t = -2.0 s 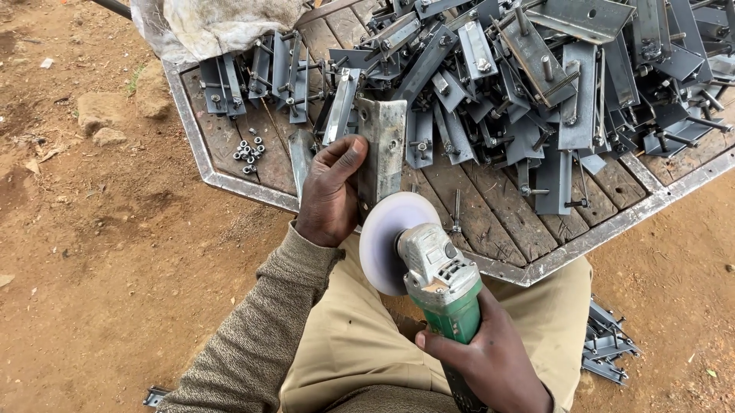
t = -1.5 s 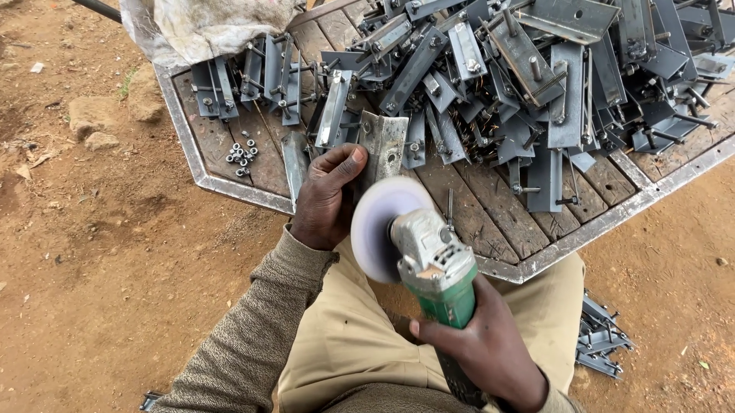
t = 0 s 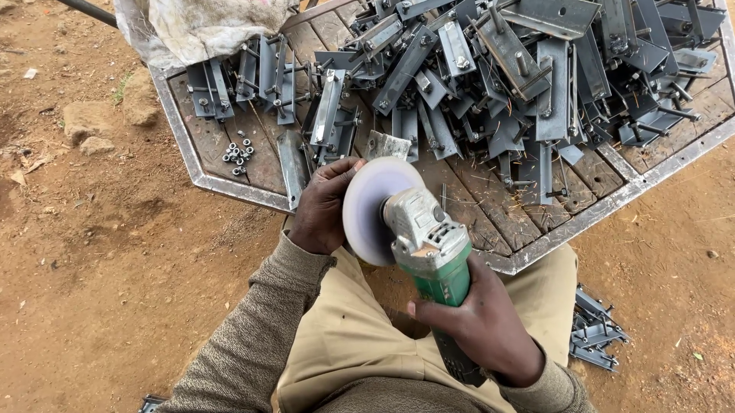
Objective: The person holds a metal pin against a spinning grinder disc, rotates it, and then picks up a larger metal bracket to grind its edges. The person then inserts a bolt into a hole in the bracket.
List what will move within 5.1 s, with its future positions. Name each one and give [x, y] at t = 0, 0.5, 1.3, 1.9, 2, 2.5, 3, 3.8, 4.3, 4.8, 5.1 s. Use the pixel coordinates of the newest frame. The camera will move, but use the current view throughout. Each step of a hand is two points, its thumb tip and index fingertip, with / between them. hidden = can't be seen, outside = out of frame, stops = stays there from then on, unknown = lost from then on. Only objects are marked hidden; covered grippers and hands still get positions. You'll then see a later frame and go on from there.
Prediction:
green angle grinder: [434, 252] [422, 278] [440, 251] [430, 286] [424, 308] [428, 300] [439, 293] [494, 251] [490, 239] [484, 229] [484, 224]
steel angle bracket with holes: [386, 151] [380, 168] [389, 152] [385, 171] [379, 172] [383, 156] [383, 147] [355, 162] [363, 182] [363, 180] [363, 175]
left hand: [360, 167]/[369, 166] [361, 165]/[362, 166] [363, 181]/[374, 175] [367, 163]/[369, 158] [362, 157]/[364, 151] [363, 139]/[366, 131] [364, 128]/[365, 120] [343, 181]/[327, 161] [349, 202]/[327, 170] [353, 201]/[337, 177] [353, 196]/[330, 165]
right hand: [410, 307]/[427, 254] [404, 330]/[411, 279] [419, 304]/[433, 260] [412, 342]/[419, 282] [408, 360]/[410, 293] [409, 355]/[416, 291] [423, 348]/[429, 288] [459, 294]/[481, 271] [456, 279]/[485, 256] [452, 270]/[483, 244] [452, 263]/[485, 233]

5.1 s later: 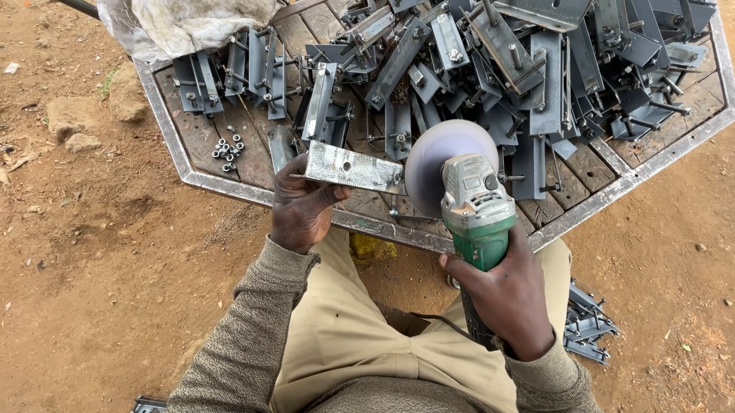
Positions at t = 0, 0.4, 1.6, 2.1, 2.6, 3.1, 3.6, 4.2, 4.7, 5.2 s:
green angle grinder: [479, 218] [474, 209] [465, 215] [472, 229] [489, 208] [471, 207] [462, 208] [472, 203] [451, 213] [456, 216]
left hand: [346, 191]/[323, 159] [345, 191]/[327, 170] [352, 185]/[331, 164] [338, 184]/[322, 178] [329, 173]/[325, 175] [341, 180]/[334, 182] [342, 175]/[339, 178] [336, 179]/[334, 181] [340, 179]/[339, 179] [334, 179]/[333, 187]
right hand: [447, 258]/[480, 227] [440, 252]/[480, 221] [423, 257]/[469, 224] [430, 268]/[479, 240] [455, 241]/[497, 225] [439, 243]/[478, 219] [432, 245]/[471, 227] [440, 239]/[483, 224] [429, 250]/[464, 225] [431, 253]/[469, 239]

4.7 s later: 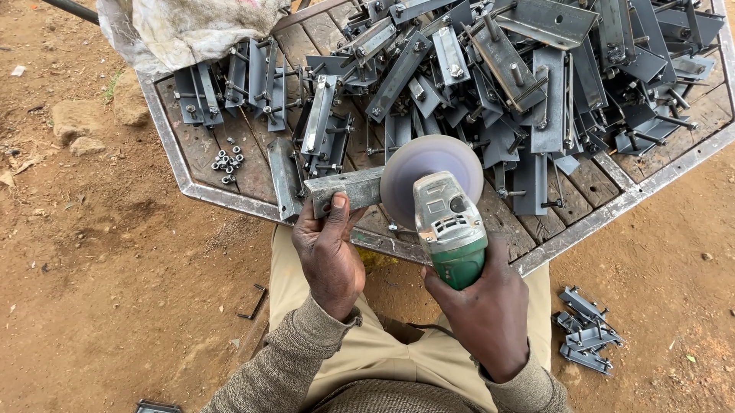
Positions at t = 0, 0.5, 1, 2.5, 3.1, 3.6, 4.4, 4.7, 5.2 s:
green angle grinder: [452, 234] [457, 237] [467, 236] [494, 232] [480, 235] [477, 232] [474, 230] [478, 231] [466, 236]
steel angle bracket with holes: [354, 189] [353, 190] [353, 190] [358, 204] [378, 228] [381, 231] [379, 222] [379, 222] [377, 231]
left hand: [340, 198]/[339, 199] [334, 199]/[333, 206] [332, 198]/[329, 197] [371, 197]/[364, 181] [388, 237]/[388, 230] [394, 241]/[398, 227] [390, 229]/[398, 207] [389, 232]/[397, 210] [392, 238]/[399, 219]
right hand: [429, 272]/[465, 246] [432, 275]/[470, 261] [438, 274]/[475, 238] [454, 269]/[494, 254] [449, 271]/[491, 261] [445, 272]/[485, 260] [442, 272]/[477, 254] [446, 273]/[483, 254] [442, 277]/[476, 254]

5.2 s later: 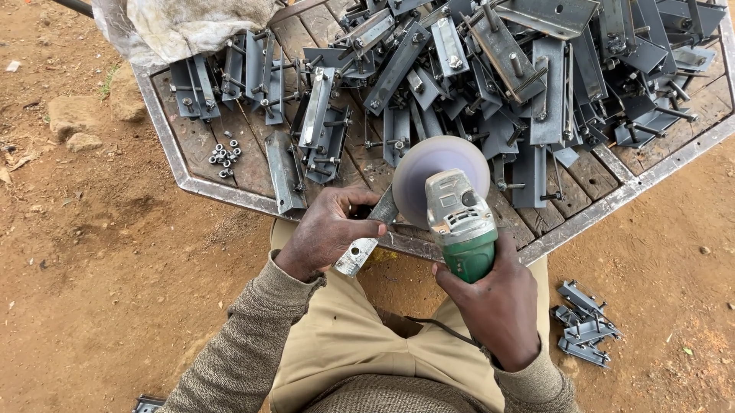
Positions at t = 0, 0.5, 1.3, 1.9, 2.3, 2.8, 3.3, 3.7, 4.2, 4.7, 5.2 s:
green angle grinder: [463, 228] [471, 223] [476, 227] [464, 231] [462, 231] [467, 232] [459, 231] [461, 234] [458, 247] [439, 262] [460, 235]
steel angle bracket with holes: [373, 224] [372, 224] [364, 204] [359, 193] [359, 180] [346, 162] [328, 166] [324, 160] [325, 158] [320, 140] [341, 166]
left hand: [388, 231]/[395, 212] [388, 235]/[395, 218] [368, 214]/[373, 198] [364, 209]/[371, 194] [357, 198]/[369, 178] [332, 188]/[359, 164] [349, 183]/[361, 180] [340, 178]/[353, 173] [343, 173]/[353, 167] [341, 155]/[347, 151] [326, 184]/[359, 181]
right hand: [439, 269]/[473, 247] [442, 263]/[480, 248] [442, 270]/[468, 241] [434, 277]/[451, 242] [431, 280]/[450, 244] [437, 279]/[456, 251] [432, 281]/[445, 248] [436, 287]/[452, 265] [434, 299]/[446, 260] [418, 317]/[428, 263] [442, 278]/[476, 261]

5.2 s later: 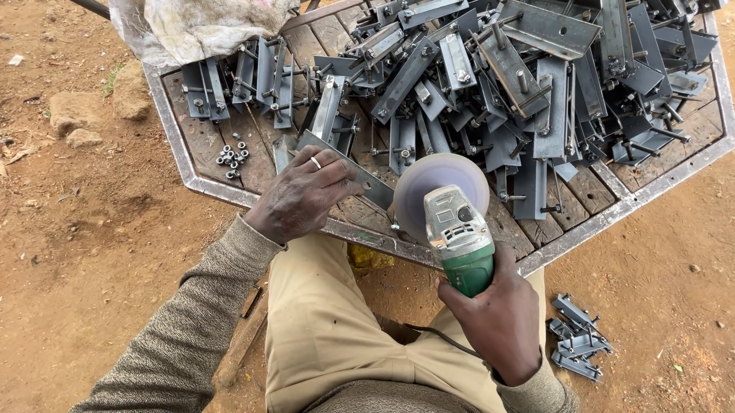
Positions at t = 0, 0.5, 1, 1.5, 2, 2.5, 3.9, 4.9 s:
green angle grinder: [462, 243] [465, 236] [463, 260] [437, 273] [444, 260] [459, 246] [437, 278] [461, 250]
steel angle bracket with holes: [348, 172] [353, 183] [314, 187] [316, 175] [322, 174] [326, 185] [317, 151] [320, 181]
left hand: [332, 189]/[365, 187] [333, 202]/[368, 201] [279, 133]/[292, 164] [297, 142]/[291, 159] [300, 134]/[305, 145] [304, 150]/[313, 150] [260, 114]/[288, 128] [320, 137]/[318, 151]
right hand: [443, 285]/[477, 270] [442, 277]/[479, 264] [432, 306]/[448, 274] [415, 324]/[428, 284] [424, 299]/[455, 271] [429, 287]/[459, 259] [417, 333]/[427, 283] [433, 296]/[448, 268]

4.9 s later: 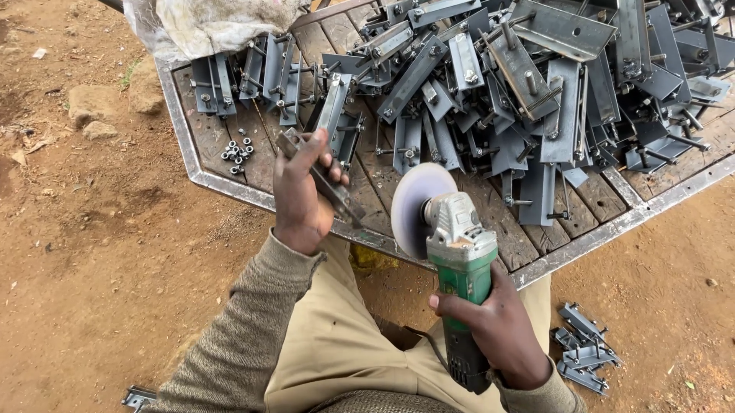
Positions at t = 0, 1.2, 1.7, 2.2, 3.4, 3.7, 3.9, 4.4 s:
green angle grinder: [462, 252] [498, 99] [518, 116] [532, 118] [522, 131] [522, 130] [528, 132] [479, 177]
steel angle bracket with holes: [320, 178] [380, 246] [385, 217] [387, 239] [396, 276] [395, 277] [400, 282] [335, 271]
narrow steel bar with two bolts: hidden hidden [408, 241] [423, 237] [393, 250] [388, 255] [392, 260] [311, 241]
left hand: [322, 133]/[320, 147] [413, 246]/[423, 194] [401, 219]/[406, 205] [415, 252]/[419, 236] [461, 301]/[412, 249] [451, 278]/[413, 240] [458, 278]/[420, 245] [339, 234]/[317, 227]
right hand: [432, 299]/[449, 271] [449, 127]/[451, 120] [499, 139]/[477, 129] [572, 165]/[484, 134] [541, 178]/[470, 154] [538, 184]/[471, 143] [507, 218]/[467, 153] [486, 223]/[476, 192]

